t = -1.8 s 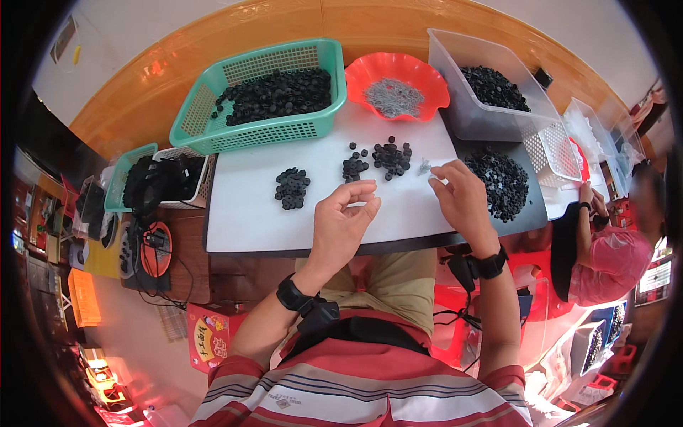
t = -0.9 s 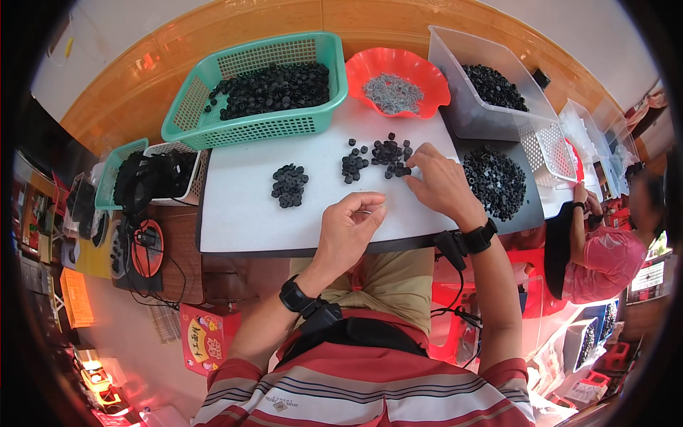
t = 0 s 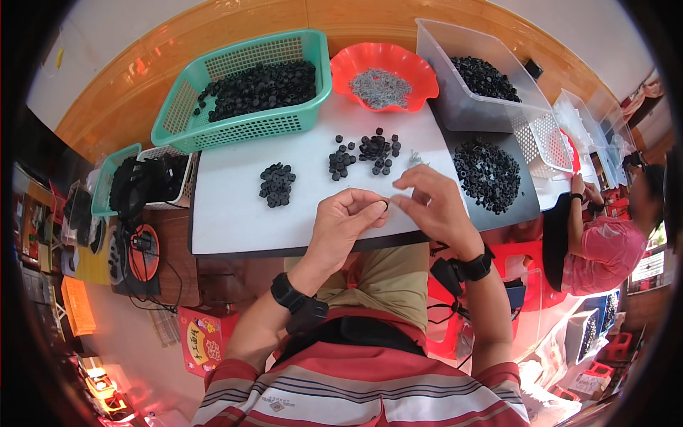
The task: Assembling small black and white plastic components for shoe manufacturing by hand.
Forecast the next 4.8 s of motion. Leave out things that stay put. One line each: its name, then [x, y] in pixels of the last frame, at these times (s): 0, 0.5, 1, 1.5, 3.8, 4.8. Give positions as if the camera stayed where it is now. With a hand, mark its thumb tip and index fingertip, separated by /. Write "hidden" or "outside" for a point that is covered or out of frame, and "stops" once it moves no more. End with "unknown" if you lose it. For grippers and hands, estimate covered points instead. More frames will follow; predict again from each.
black round plastic piece: [386, 171] [386, 170] [396, 202] [392, 215] [404, 220] [411, 219]
left hand: [379, 204]/[381, 199] [379, 210]/[383, 202] [381, 201]/[381, 192] [383, 216]/[387, 210] [391, 220]/[398, 212] [397, 220]/[404, 213]
right hand: [395, 202]/[396, 189] [389, 178]/[390, 169] [396, 212]/[404, 197] [399, 224]/[404, 207] [411, 224]/[411, 215] [407, 231]/[411, 210]

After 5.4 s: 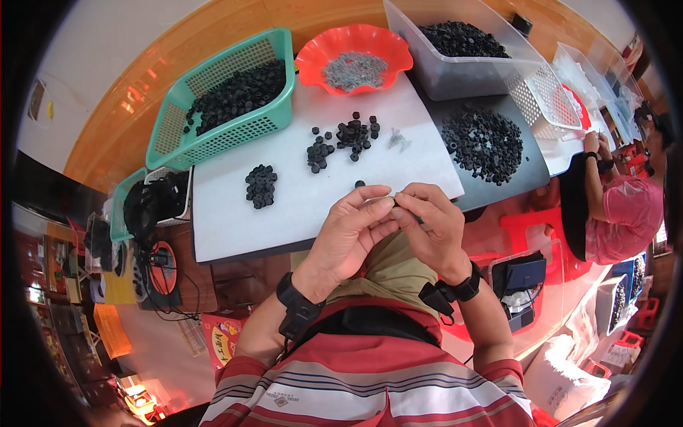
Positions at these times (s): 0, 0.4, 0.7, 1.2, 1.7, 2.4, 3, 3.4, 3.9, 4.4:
black round plastic cap: [360, 184] [360, 184] [360, 184] [360, 186] [369, 195] [375, 193] [380, 196] [385, 199] stops
black round plastic piece: [394, 201] [398, 205] [410, 198] [410, 194] [401, 193] [392, 196] [386, 200] stops
left hand: [383, 203]/[386, 191] [386, 208]/[387, 195] [366, 196]/[358, 178] [361, 194]/[356, 180] [374, 201]/[370, 190] [362, 189]/[372, 184] [368, 194]/[374, 188] [374, 198]/[381, 189] stops
right hand: [396, 212]/[398, 197] [395, 213]/[402, 197] [406, 203]/[414, 188] [406, 202]/[412, 186] [399, 202]/[403, 186] [392, 203]/[394, 187] [385, 207]/[386, 188] [388, 211]/[393, 198] stops

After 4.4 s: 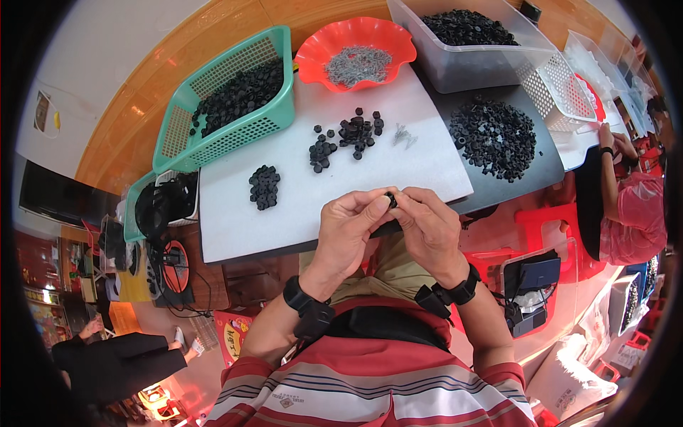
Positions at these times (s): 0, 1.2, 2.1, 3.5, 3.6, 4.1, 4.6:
left hand: [381, 200]/[389, 191] [393, 204]/[398, 191] [395, 218]/[392, 205] [358, 190]/[358, 179] [361, 192]/[361, 180] [371, 195]/[372, 182] [379, 192]/[380, 179]
right hand: [395, 211]/[398, 194] [401, 207]/[405, 195] [398, 221]/[397, 211] [417, 148]/[413, 138] [417, 147]/[414, 139] [421, 147]/[423, 144] [417, 157]/[413, 149]

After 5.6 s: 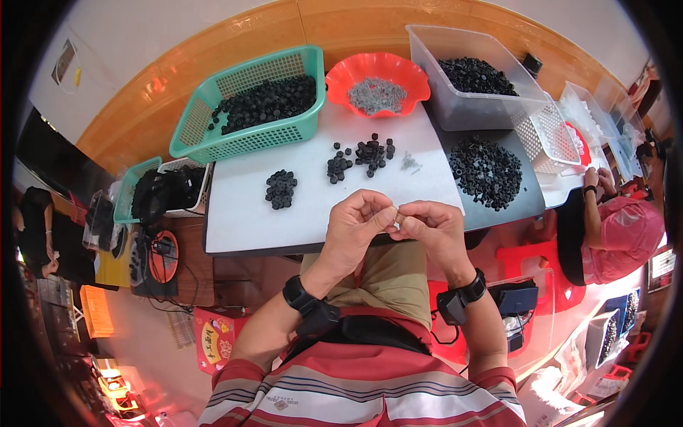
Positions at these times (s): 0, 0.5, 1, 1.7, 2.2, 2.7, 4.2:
small pale pin: [397, 219] [421, 205] [418, 206] [398, 207] hidden hidden hidden
black round plastic piece: [370, 174] [370, 174] [369, 181] [390, 210] [387, 212] [389, 214] [372, 212]
left hand: [391, 211]/[391, 206] [373, 188]/[365, 171] [372, 186]/[367, 174] [394, 215]/[387, 197] [388, 218]/[388, 201] [390, 221]/[390, 205] [377, 218]/[374, 204]
right hand: [404, 219]/[396, 211] [425, 208]/[422, 206] [423, 208]/[420, 207] [400, 210]/[400, 210] [398, 217]/[399, 213] [396, 217]/[399, 213] [380, 177]/[383, 167]

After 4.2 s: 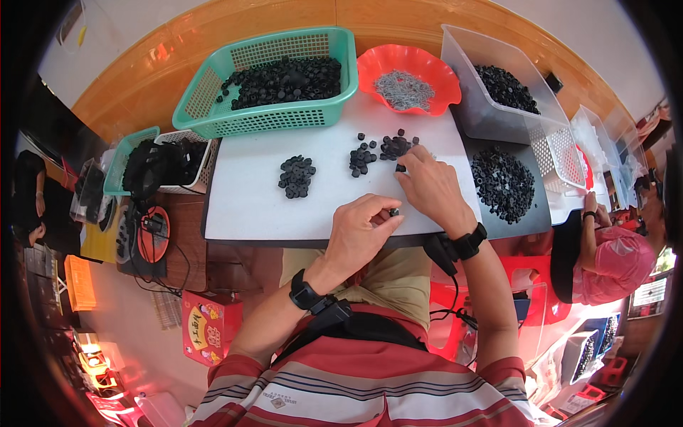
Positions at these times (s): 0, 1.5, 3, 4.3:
black round plastic piece: [394, 212] [389, 207] [407, 201] [437, 203]
left hand: [398, 219]/[396, 204] [393, 213]/[389, 201] [394, 194]/[400, 191] [396, 186]/[393, 169]
right hand: [401, 176]/[405, 165] [396, 168]/[398, 158] [405, 210]/[410, 194] [428, 210]/[441, 199]

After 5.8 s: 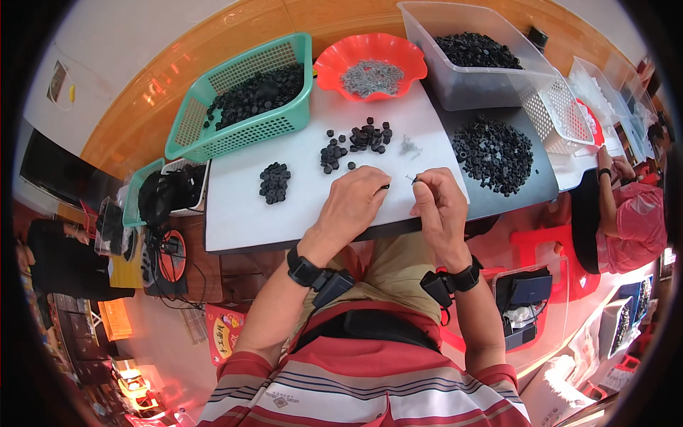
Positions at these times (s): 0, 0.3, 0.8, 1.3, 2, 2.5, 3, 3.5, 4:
black round plastic piece: [415, 181] [416, 182] [417, 182] [408, 188] [394, 195] [395, 197] [396, 197] stops
black round plastic cap: [385, 187] [386, 187] [387, 187] [383, 187] [384, 192] [387, 194] [392, 194] [392, 196] [395, 200]
left hand: [385, 190]/[387, 180] [387, 193]/[393, 184] [387, 194]/[390, 180] [377, 192]/[383, 180] [370, 193]/[379, 180] [376, 196]/[383, 183] [379, 195]/[388, 184] [381, 198]/[390, 188] [385, 202]/[394, 192]

